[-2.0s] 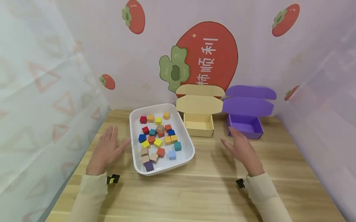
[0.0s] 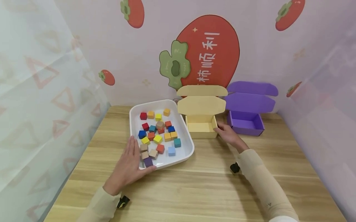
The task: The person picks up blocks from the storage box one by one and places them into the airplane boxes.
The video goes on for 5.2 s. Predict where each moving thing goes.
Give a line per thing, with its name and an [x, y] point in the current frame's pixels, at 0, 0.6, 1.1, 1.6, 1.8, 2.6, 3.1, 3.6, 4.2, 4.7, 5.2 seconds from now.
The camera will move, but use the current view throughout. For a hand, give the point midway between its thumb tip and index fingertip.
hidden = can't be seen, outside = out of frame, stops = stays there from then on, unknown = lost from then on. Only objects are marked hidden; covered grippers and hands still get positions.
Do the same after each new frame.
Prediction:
yellow cardboard box: [201, 117] [206, 125] [208, 130] stops
teal block: [177, 142] [177, 142] [177, 142] [177, 142] [177, 142] [176, 143] [181, 138] [200, 133] [197, 138] stops
right hand: [214, 124] [221, 132] [224, 136] [199, 136] [185, 140] [177, 143] [181, 140] [200, 135] [198, 141] [197, 138] [196, 133]

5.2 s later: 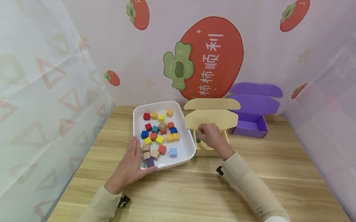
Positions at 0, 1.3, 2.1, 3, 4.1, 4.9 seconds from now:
light blue block: [173, 152] [175, 149] [202, 138] [199, 141] hidden [197, 141]
right hand: [198, 135] [175, 151] [203, 141] [201, 144] [174, 144] [162, 152]

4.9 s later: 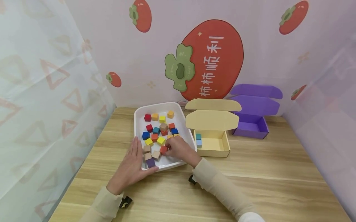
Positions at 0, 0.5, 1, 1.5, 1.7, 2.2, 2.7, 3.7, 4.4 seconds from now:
red-orange block: [164, 150] [182, 140] [203, 139] [200, 145] stops
plain wooden block: [156, 155] [156, 155] [156, 155] [156, 155] [156, 155] [156, 155] [156, 155] [156, 154] [167, 147]
right hand: [163, 152] [183, 143] [205, 141] [203, 147] [203, 148] [204, 149] [203, 147] [156, 157] [166, 151]

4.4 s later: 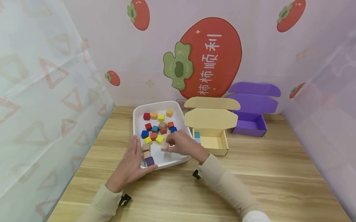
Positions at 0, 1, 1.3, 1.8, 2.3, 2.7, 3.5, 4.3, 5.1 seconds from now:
plain wooden block: [165, 146] [205, 136] [203, 137] [203, 136] hidden hidden [203, 135] stops
orange block: [176, 136] [176, 136] [176, 136] [176, 136] [176, 136] [176, 136] [175, 138] [183, 136] [206, 138]
right hand: [165, 149] [206, 138] [204, 138] [205, 137] [199, 135] [180, 137] [176, 138] [183, 139] [207, 141]

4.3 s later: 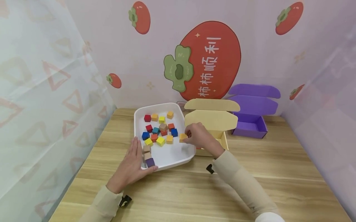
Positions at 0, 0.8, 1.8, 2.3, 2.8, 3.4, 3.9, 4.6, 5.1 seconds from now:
orange block: [183, 138] [206, 139] [204, 143] stops
brown wooden block: [163, 128] [163, 128] [163, 128] [163, 128] [163, 128] [162, 127] [165, 127] [198, 131] [206, 143]
right hand: [183, 140] [207, 143] [206, 144] [189, 133] [166, 126] [161, 127] [165, 129] [198, 135] [207, 145]

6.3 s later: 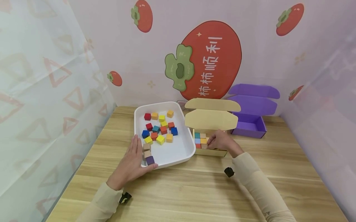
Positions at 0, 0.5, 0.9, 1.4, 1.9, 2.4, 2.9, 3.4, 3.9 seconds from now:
orange block: [170, 138] [170, 138] [170, 138] [170, 138] [169, 138] [174, 133] [199, 132] [212, 137] [210, 138]
right hand: [208, 148] [205, 143] [186, 138] [171, 135] [170, 136] [175, 135] [201, 133] [214, 139] [211, 139]

